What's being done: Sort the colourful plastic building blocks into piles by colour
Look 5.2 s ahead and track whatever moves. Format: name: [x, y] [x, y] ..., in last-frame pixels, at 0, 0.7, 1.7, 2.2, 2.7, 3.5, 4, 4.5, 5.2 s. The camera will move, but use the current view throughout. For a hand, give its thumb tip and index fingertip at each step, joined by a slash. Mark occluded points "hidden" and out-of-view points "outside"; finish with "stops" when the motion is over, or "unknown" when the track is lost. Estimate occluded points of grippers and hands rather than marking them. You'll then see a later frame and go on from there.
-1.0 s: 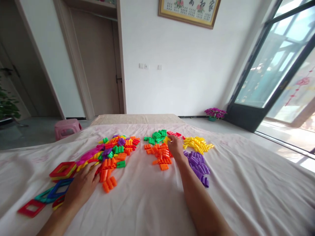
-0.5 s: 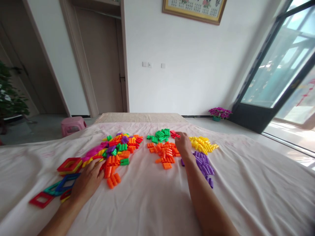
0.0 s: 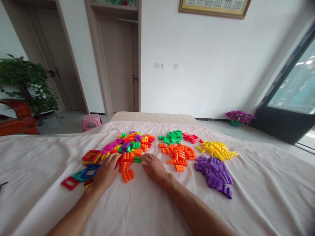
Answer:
orange ridged block: hidden [142, 150] [143, 151] [151, 149] [178, 142] hidden hidden hidden hidden
orange ridged block: hidden hidden hidden [144, 148] [144, 148] [144, 148] [145, 150] [158, 143] hidden
right hand: [144, 165]/[139, 159] [140, 164]/[138, 161] [144, 155]/[143, 147] [155, 152]/[151, 143] [182, 143]/[178, 140] [147, 156]/[142, 145] [149, 152]/[146, 150] [159, 145]/[158, 142] [183, 141]/[180, 142]

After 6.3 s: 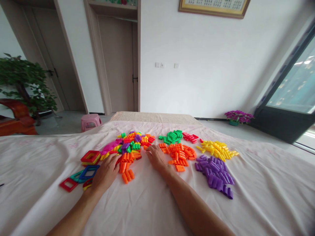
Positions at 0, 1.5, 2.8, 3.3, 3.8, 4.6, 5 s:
red ridged block: [146, 148] [152, 154] [182, 140] [184, 137] hidden hidden hidden
orange ridged block: hidden hidden hidden hidden hidden [150, 149] [175, 143]
right hand: [148, 152]/[146, 152] [152, 156]/[150, 150] [183, 146]/[180, 138] [184, 141]/[181, 137] [148, 156]/[142, 150] [150, 151]/[149, 148] [176, 144]/[175, 142]

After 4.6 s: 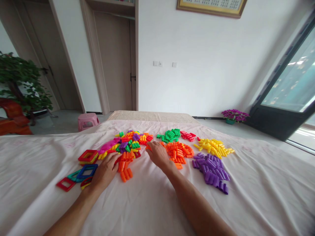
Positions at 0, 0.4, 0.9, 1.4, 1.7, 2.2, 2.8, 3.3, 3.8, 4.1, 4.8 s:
orange ridged block: [148, 147] [173, 141] hidden hidden hidden hidden hidden hidden hidden hidden hidden
orange ridged block: hidden hidden [130, 156] [132, 159] [134, 159] [133, 160] [135, 161] [157, 143] hidden hidden hidden
orange ridged block: hidden hidden hidden hidden hidden hidden hidden [123, 168] [123, 168] [123, 168] [138, 160]
right hand: [148, 150]/[147, 146] [174, 142]/[173, 140] [147, 153]/[140, 148] [139, 164]/[132, 159] [135, 163]/[136, 159] [134, 164]/[133, 156] [137, 165]/[134, 159] [156, 146]/[155, 140] [156, 147]/[151, 144] [137, 165]/[126, 158] [140, 162]/[136, 156]

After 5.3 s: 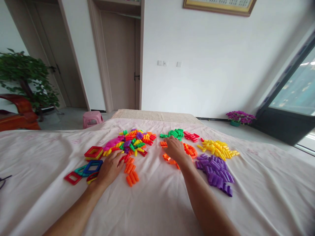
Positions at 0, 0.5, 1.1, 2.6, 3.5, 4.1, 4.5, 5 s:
orange ridged block: [130, 168] [129, 170] [141, 161] hidden hidden hidden hidden hidden
orange ridged block: [132, 178] [132, 178] [132, 178] [132, 185] [179, 142] hidden hidden hidden
orange ridged block: [130, 161] [130, 161] [130, 161] [130, 161] [130, 161] [130, 161] [136, 163] [153, 152]
right hand: [166, 147]/[164, 144] [137, 170]/[126, 171] [145, 165]/[140, 158] [132, 193]/[129, 182] [180, 143]/[179, 139] [148, 160]/[143, 155] [136, 169]/[136, 162] [153, 155]/[151, 148]

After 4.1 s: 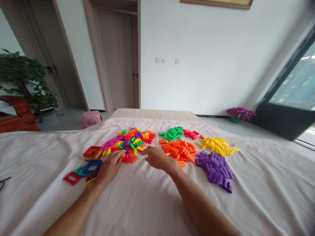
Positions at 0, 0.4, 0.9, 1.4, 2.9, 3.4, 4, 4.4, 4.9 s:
orange ridged block: [133, 159] [135, 161] [152, 151] [161, 145] hidden hidden hidden hidden hidden
right hand: [148, 159]/[142, 154] [136, 168]/[135, 161] [153, 153]/[150, 146] [162, 146]/[159, 144] [177, 137]/[174, 136] [138, 154]/[139, 149] [138, 151]/[139, 151] [180, 137]/[177, 134] [189, 135]/[186, 134]

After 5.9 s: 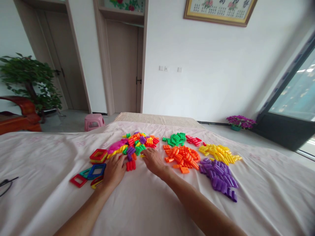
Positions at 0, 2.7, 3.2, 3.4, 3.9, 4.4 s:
yellow ridged block: [143, 155] [205, 150] hidden hidden hidden hidden
right hand: [144, 158]/[142, 154] [207, 153]/[206, 155] [210, 165]/[209, 168] [214, 164]/[214, 169] [218, 164]/[217, 169] [215, 158]/[213, 162]

